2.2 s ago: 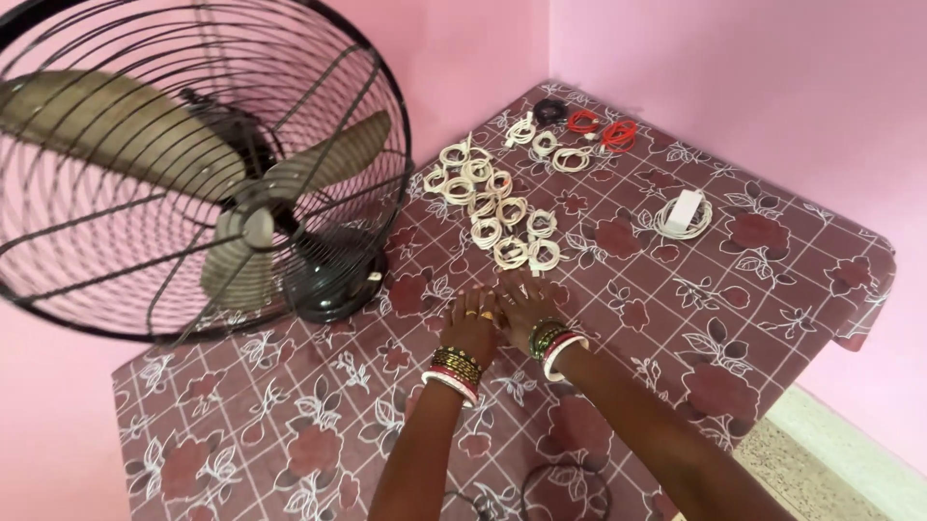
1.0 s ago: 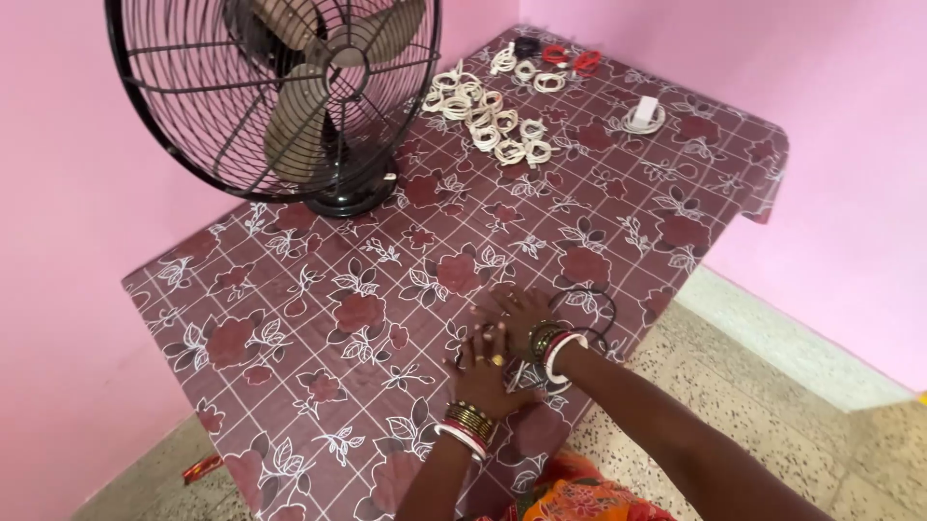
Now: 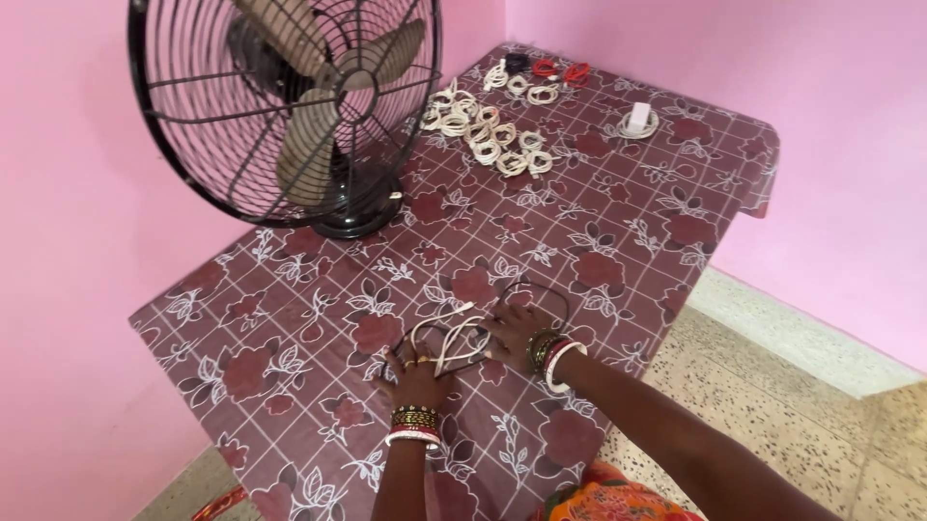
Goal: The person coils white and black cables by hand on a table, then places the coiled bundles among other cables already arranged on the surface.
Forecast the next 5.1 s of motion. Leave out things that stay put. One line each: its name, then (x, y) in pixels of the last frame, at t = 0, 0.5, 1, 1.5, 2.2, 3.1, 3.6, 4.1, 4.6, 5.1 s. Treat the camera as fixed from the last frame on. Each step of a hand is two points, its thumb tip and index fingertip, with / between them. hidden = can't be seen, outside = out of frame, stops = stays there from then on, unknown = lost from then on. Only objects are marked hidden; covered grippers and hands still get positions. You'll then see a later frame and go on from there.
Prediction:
black USB cable: (492, 326) (483, 318) (512, 302) (506, 303) (462, 308) (433, 292) (434, 258) (441, 290) (447, 275) (452, 271)
white USB cable: (452, 339) (454, 336) (437, 340) (444, 354) (455, 341) (434, 346) (404, 353) (429, 335) (457, 355) (428, 347)
left hand: (453, 376)/(420, 341) (431, 341)/(419, 328) (420, 315)/(415, 309) (405, 320)/(395, 311) (459, 316)/(447, 315) (401, 331)/(405, 340) (382, 353)/(363, 347) (411, 309)/(424, 310) (402, 302)/(416, 299) (438, 292)/(462, 303)
right hand: (490, 355)/(482, 320) (484, 358)/(473, 315) (464, 329)/(448, 302) (460, 343)/(446, 319) (455, 299)/(450, 291) (453, 273)/(451, 270) (458, 207)/(453, 205) (467, 241)/(467, 219) (447, 329)/(442, 321) (453, 289)/(462, 292)

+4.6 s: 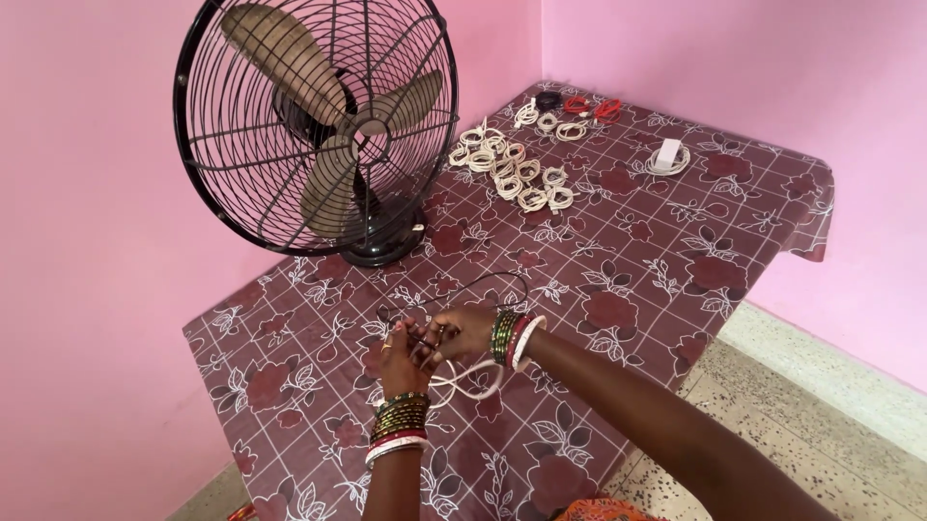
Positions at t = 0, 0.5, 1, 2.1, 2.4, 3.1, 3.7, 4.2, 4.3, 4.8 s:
black USB cable: (449, 300) (454, 296) (444, 315) (415, 324) (403, 320) (271, 369) (275, 371) (301, 423) (280, 368) (303, 369)
white USB cable: (461, 379) (208, 413) stops
left hand: (396, 324)/(412, 322) (431, 317)/(455, 329) (439, 343)/(454, 346) (289, 366)/(311, 370) (307, 366)/(329, 376) (221, 386)/(246, 388) (239, 377)/(265, 371) (258, 375)/(285, 372) (235, 376)/(261, 373) (279, 370)/(308, 384)
right hand: (434, 354)/(433, 345) (445, 315)/(455, 319) (443, 333)/(433, 327) (451, 329)/(451, 327) (418, 353)/(417, 311) (276, 361)/(308, 371) (272, 364)/(291, 367) (268, 375)/(295, 380) (287, 355)/(314, 365) (308, 358)/(330, 367)

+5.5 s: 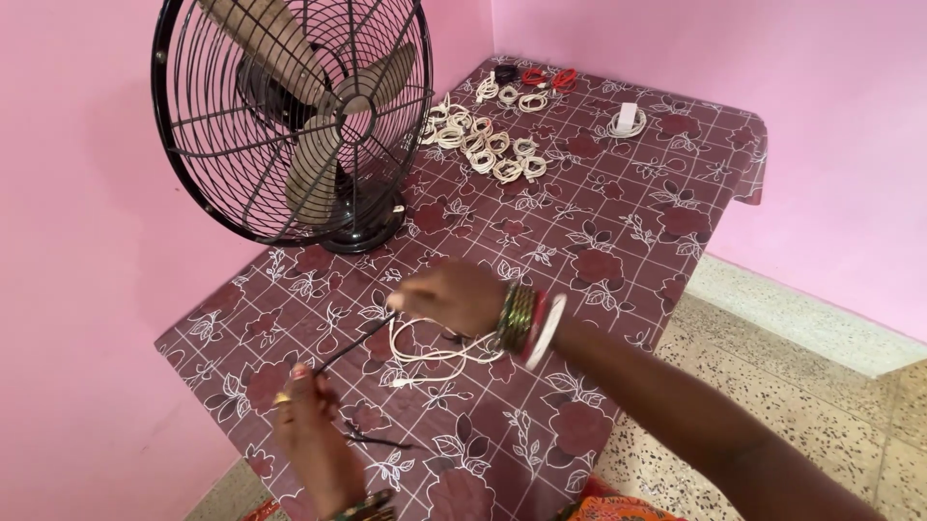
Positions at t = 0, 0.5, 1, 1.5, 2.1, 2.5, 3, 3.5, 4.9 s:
black USB cable: (355, 343) (375, 356) (374, 342) (396, 354) (349, 363) (376, 382) (418, 398) (434, 411) (365, 365)
left hand: (302, 366)/(332, 381) (354, 359)/(382, 365) (304, 374)/(340, 381) (389, 351)/(404, 356) (270, 393)/(296, 409) (324, 359)/(350, 351) (400, 354)/(403, 354) (381, 368)/(404, 383) (287, 384)/(311, 409)
right hand: (399, 309)/(408, 317) (392, 341)/(395, 352) (426, 307)/(459, 321) (394, 340)/(410, 346) (432, 316)/(465, 332) (416, 338)/(426, 346) (412, 343)/(426, 351) (400, 361)/(417, 375) (453, 325)/(489, 332)

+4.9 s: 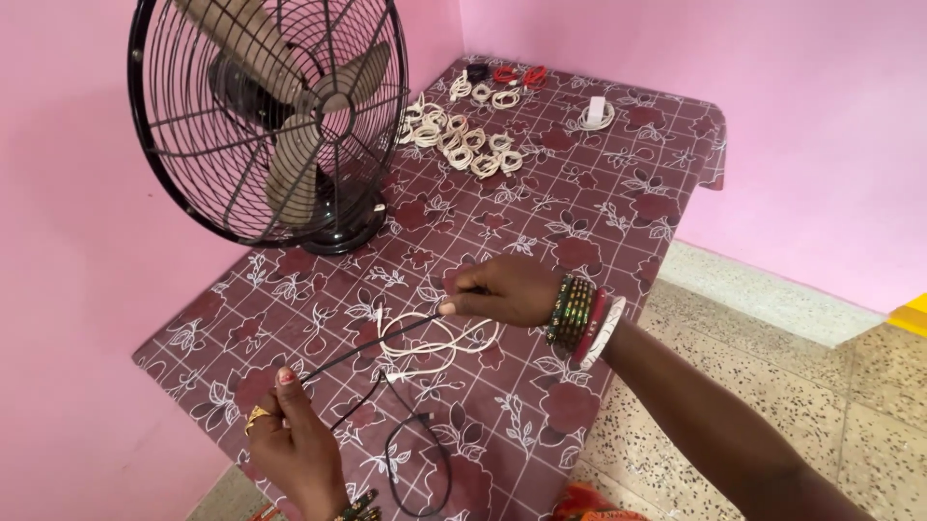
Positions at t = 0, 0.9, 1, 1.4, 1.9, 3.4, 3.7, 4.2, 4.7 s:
black USB cable: (365, 352) (448, 334) (446, 334) (410, 335) (390, 332) (469, 308) (498, 313) (518, 321) (526, 330)
left hand: (286, 375)/(311, 400) (423, 307)/(426, 300) (419, 310)/(422, 303) (396, 320)/(394, 318) (374, 330)/(375, 329) (472, 317)/(487, 329) (486, 312)/(501, 312) (500, 303)/(514, 311) (491, 299)/(508, 323)
right hand: (451, 306)/(485, 312) (445, 304)/(429, 277) (442, 303)/(428, 280) (444, 268)/(436, 262) (470, 232)/(462, 226) (497, 325)/(477, 302) (506, 326)/(488, 295) (521, 298)/(502, 295) (516, 300)/(505, 297)

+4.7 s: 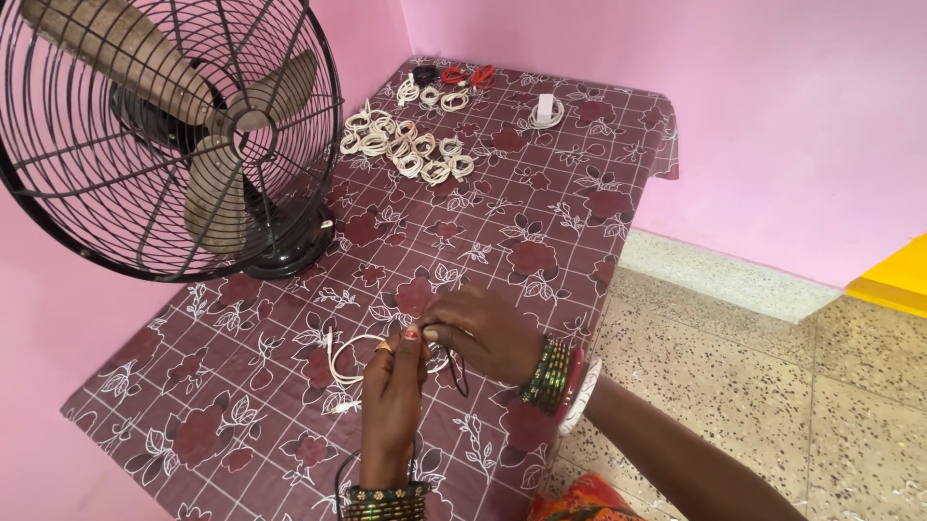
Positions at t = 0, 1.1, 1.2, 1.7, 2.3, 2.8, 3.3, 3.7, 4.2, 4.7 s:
black USB cable: (446, 359) (397, 344) (393, 347) (380, 362) (375, 373) (427, 362) (448, 355) (411, 345) (397, 350) (391, 358)
left hand: (409, 329)/(429, 352) (363, 338)/(389, 342) (359, 338)/(385, 339) (356, 348)/(349, 318) (353, 346)/(344, 316) (414, 348)/(437, 341) (429, 347)/(442, 379) (370, 339)/(409, 347) (352, 342)/(391, 329) (362, 336)/(391, 333)
right hand: (430, 330)/(423, 326) (424, 326)/(414, 334) (419, 329)/(413, 335) (414, 375)/(419, 377) (421, 397)/(429, 399) (435, 361)/(429, 357) (445, 308)/(438, 310) (422, 327)/(416, 338) (418, 327)/(413, 344) (420, 339)/(408, 341)

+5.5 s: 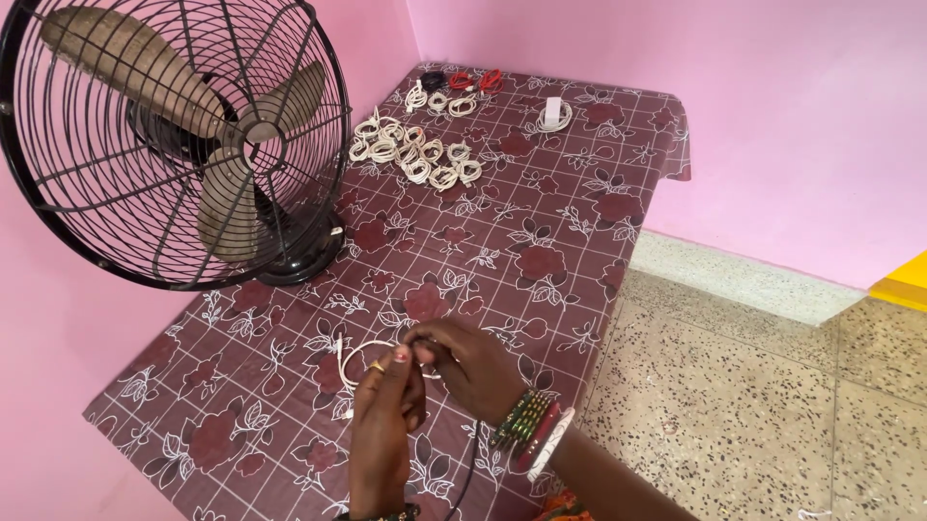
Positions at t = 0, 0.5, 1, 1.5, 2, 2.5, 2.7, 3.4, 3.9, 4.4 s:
black USB cable: (417, 356) (378, 375) (366, 385) (371, 379) (416, 374) (364, 383) (332, 365) (244, 329) (220, 377) (238, 380)
left hand: (395, 353)/(425, 363) (367, 360)/(366, 327) (340, 362)/(328, 334) (346, 373)/(332, 334) (415, 370)/(427, 342) (343, 365)/(381, 369) (293, 352)/(337, 364) (169, 337)/(203, 341) (148, 387)/(170, 354) (178, 385)/(187, 353)
right hand: (422, 349)/(410, 337) (409, 386)/(410, 378) (411, 415)/(420, 411) (419, 404)/(423, 399) (436, 384)/(442, 387) (355, 357)/(366, 342) (310, 334)/(320, 329) (241, 292)/(255, 320) (262, 354)/(265, 359) (286, 392)/(305, 377)

